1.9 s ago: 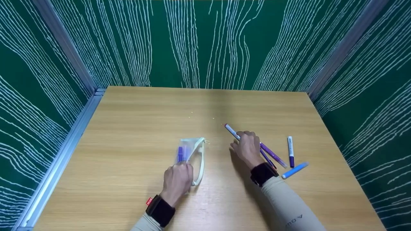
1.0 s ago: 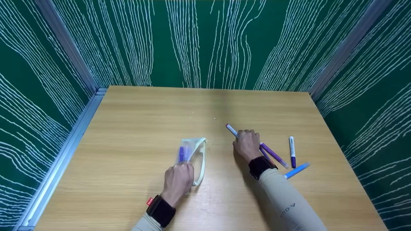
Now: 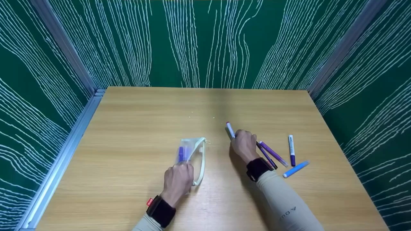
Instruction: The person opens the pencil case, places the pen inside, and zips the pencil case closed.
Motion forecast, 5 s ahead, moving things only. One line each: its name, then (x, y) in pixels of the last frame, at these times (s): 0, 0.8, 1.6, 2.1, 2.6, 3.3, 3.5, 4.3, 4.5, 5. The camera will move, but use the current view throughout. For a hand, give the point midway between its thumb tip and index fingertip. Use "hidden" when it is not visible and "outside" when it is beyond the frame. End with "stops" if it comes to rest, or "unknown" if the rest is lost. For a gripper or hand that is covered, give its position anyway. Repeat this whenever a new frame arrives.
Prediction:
white marker with pink cap: (234, 137) (224, 142) (210, 161) (202, 162) (197, 163) (192, 162) (191, 161) hidden hidden hidden
right hand: (243, 138) (232, 142) (219, 162) (210, 162) (205, 162) (200, 162) (200, 162) (211, 157) (216, 155) (235, 150)

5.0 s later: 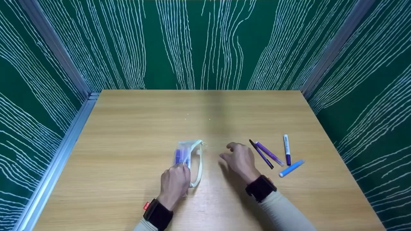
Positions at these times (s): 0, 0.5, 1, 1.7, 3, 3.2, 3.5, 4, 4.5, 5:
thin black and purple pen: (261, 154) (261, 154) (261, 154) (252, 152) (248, 152) (243, 152) (236, 154) (225, 156) (212, 163) (199, 168)
right hand: (231, 150) (246, 148) (259, 150) (273, 153) (259, 155) (251, 154) (245, 155) (234, 156) (221, 163) (208, 167)

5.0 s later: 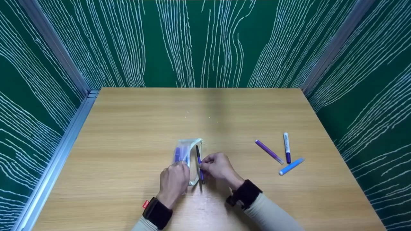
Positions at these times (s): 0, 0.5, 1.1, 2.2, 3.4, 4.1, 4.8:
thin black and purple pen: (200, 164) (191, 166) (188, 164) hidden hidden hidden hidden
right hand: (208, 165) (199, 162) (195, 161) (207, 157) (243, 148) (279, 148) (281, 150)

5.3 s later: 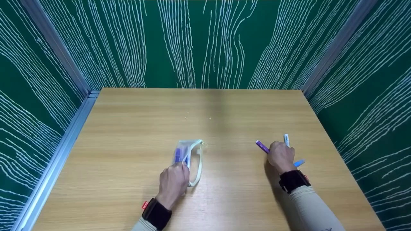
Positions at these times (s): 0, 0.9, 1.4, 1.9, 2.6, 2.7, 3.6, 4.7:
purple pen with clear cap: (268, 151) (258, 149) (244, 151) (236, 153) (219, 159) (217, 160) (197, 163) (187, 162)
right hand: (282, 152) (264, 148) (250, 150) (243, 152) (226, 159) (224, 160) (204, 163) (194, 163)

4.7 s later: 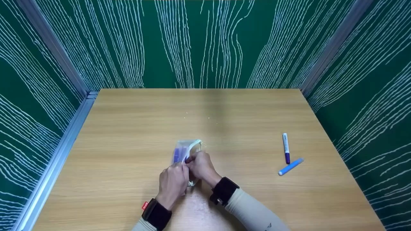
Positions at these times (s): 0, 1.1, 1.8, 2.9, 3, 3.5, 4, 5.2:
white marker with purple cap: (286, 148) (286, 148) (286, 148) (286, 148) (286, 148) (286, 148) (281, 136) (272, 145)
right hand: (193, 163) (212, 155) (239, 148) (276, 138) (280, 140) (287, 144) (295, 140) (283, 140)

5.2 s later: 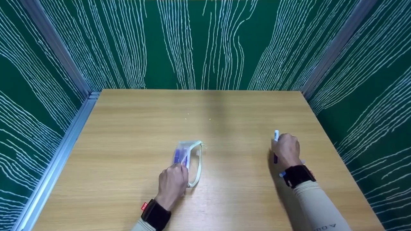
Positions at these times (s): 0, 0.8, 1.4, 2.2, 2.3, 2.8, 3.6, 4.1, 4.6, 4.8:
white marker with purple cap: (275, 146) (257, 148) (243, 152) (222, 159) (220, 160) (206, 163) (194, 165) (191, 165) stops
right hand: (284, 142) (265, 140) (251, 145) (230, 152) (228, 153) (214, 156) (203, 158) (202, 157) (208, 155) (213, 153)

